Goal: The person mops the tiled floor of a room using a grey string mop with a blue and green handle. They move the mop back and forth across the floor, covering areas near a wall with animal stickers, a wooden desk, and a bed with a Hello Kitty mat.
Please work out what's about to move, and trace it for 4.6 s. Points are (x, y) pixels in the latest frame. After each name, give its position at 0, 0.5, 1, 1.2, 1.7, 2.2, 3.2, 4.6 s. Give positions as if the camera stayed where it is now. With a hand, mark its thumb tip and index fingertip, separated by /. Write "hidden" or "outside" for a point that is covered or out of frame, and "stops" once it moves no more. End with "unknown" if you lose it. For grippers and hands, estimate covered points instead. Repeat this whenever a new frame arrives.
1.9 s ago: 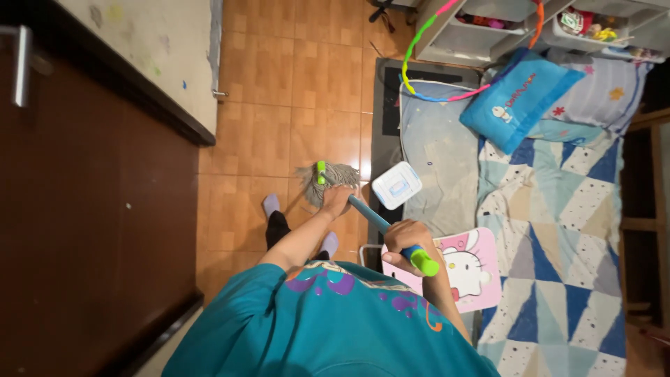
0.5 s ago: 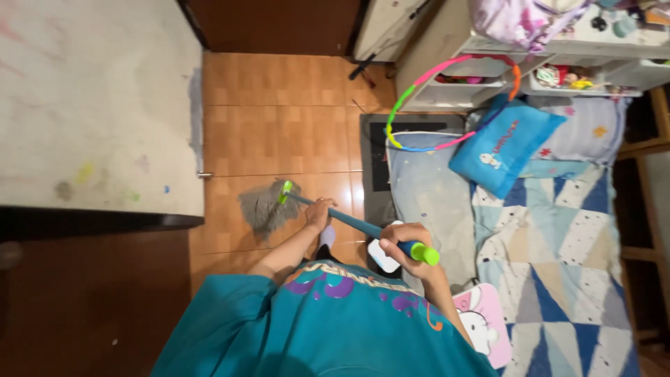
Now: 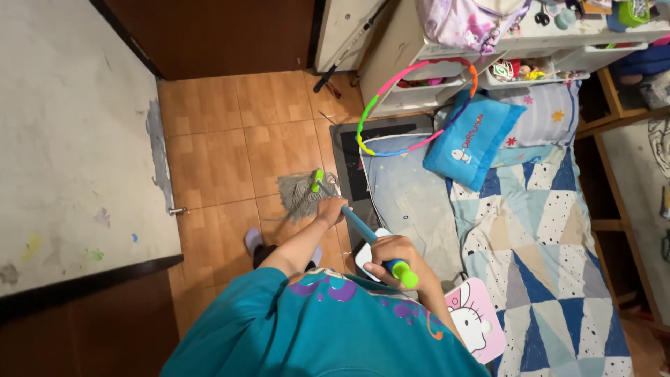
grey string mop with blue and green handle: (347, 210) (270, 173) (219, 148) (250, 134) (323, 101) (287, 77) (214, 55) (208, 67)
left hand: (345, 211)/(345, 210) (279, 182)/(280, 182) (233, 165)/(235, 165) (265, 151)/(265, 147) (335, 130)/(334, 129) (299, 108)/(296, 113) (238, 93)/(237, 95) (228, 102)/(221, 102)
right hand: (364, 261)/(384, 274) (284, 175)/(308, 187) (230, 119)/(244, 137) (275, 97)/(285, 118) (316, 59)/(332, 76) (281, 43)/(303, 57) outside/(226, 1) outside/(233, 19)

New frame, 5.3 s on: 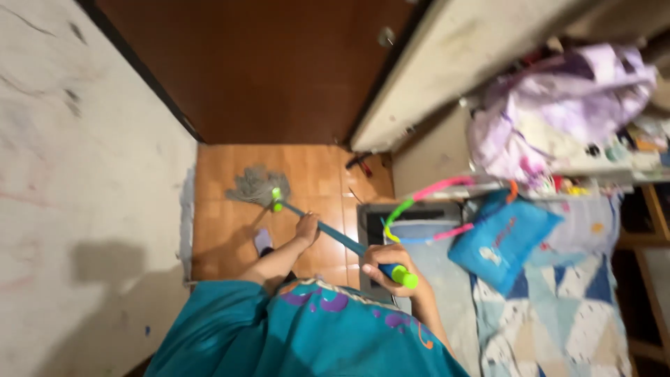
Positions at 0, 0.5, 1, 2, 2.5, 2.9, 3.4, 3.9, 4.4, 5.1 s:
grey string mop with blue and green handle: (321, 226) (377, 266) (282, 290) outside outside outside outside outside outside outside
left hand: (321, 226)/(322, 218) (370, 258)/(370, 259) (285, 277)/(291, 277) (375, 353)/(372, 355) outside/(350, 370) outside outside outside outside outside
right hand: (363, 264)/(378, 279) (408, 323)/(424, 335) (331, 326)/(342, 336) outside outside outside outside outside outside outside

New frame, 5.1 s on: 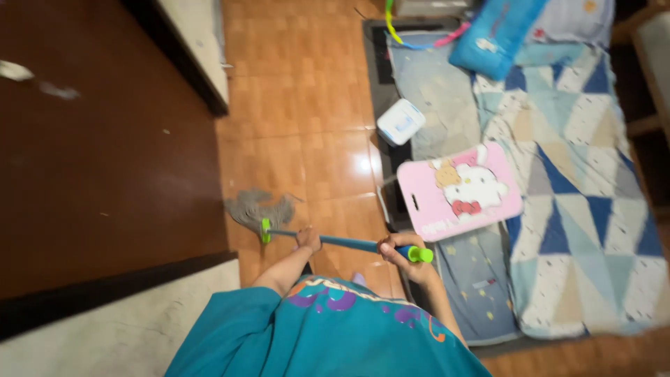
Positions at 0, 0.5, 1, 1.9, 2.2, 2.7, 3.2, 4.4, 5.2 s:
grey string mop with blue and green handle: (325, 239) (427, 281) (372, 313) outside outside outside outside outside outside
left hand: (316, 239)/(316, 235) (412, 273)/(412, 270) (359, 293)/(362, 292) (358, 361)/(356, 352) outside outside outside outside outside
right hand: (382, 244)/(387, 259) (488, 350)/(499, 371) (450, 359)/(457, 373) outside outside outside outside outside outside

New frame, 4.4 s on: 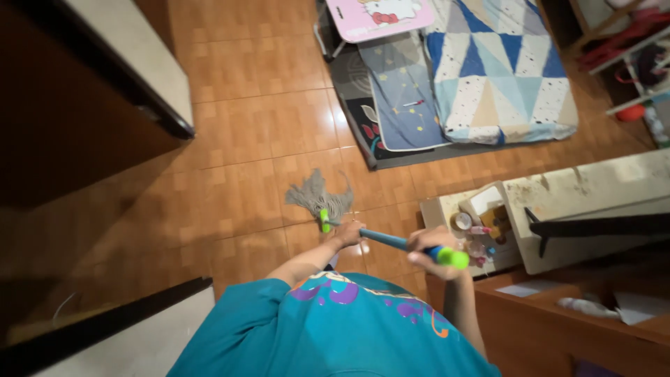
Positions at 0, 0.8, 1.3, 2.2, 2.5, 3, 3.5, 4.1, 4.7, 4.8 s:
grey string mop with blue and green handle: (364, 232) (275, 301) (349, 339) outside outside outside outside outside outside outside
left hand: (365, 237)/(364, 234) (283, 292)/(283, 285) (345, 315)/(342, 306) (363, 368)/(364, 370) outside outside outside outside outside outside
right hand: (408, 257)/(419, 264) (308, 321)/(320, 333) outside outside outside outside outside outside outside outside

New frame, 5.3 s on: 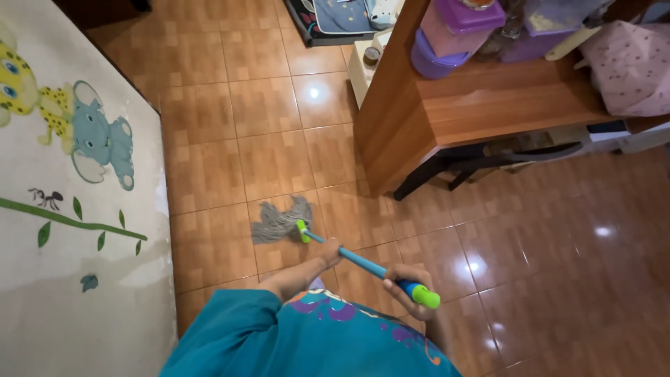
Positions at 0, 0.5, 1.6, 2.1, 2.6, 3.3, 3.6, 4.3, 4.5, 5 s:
grey string mop with blue and green handle: (343, 252) (322, 276) outside outside outside outside outside outside outside outside
left hand: (347, 253)/(343, 250) (327, 273)/(325, 269) (326, 358)/(335, 354) outside outside outside outside outside outside outside
right hand: (384, 285)/(389, 291) (393, 267)/(384, 276) outside outside outside outside outside outside outside outside

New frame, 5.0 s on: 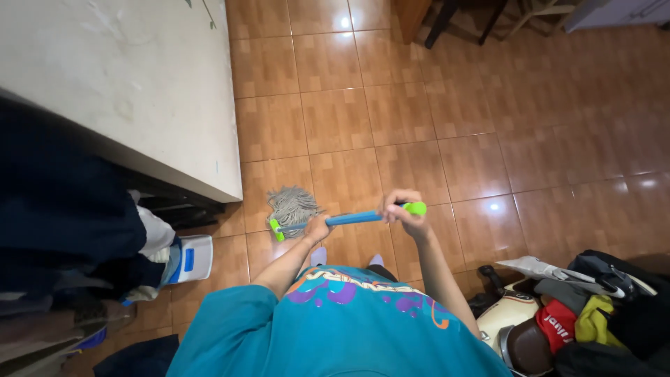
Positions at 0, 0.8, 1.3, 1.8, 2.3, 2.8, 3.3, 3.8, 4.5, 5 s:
grey string mop with blue and green handle: (331, 221) (455, 279) (411, 293) (315, 314) (406, 330) (484, 353) (427, 302) (345, 264) (380, 213) (455, 164)
left hand: (336, 226)/(333, 222) (438, 273)/(437, 266) (406, 285)/(401, 281) (315, 301)/(314, 296) (393, 309)/(393, 303) (461, 329)/(462, 323) (415, 287)/(411, 279) (344, 254)/(341, 247) (366, 218)/(368, 207) (432, 177)/(442, 171)
right hand: (385, 204)/(384, 215) (532, 335)/(537, 359) (521, 343)/(510, 356) (379, 322)/(379, 340) outside outside outside (410, 300)/(413, 309) (459, 205)/(469, 227) (528, 164)/(537, 187)

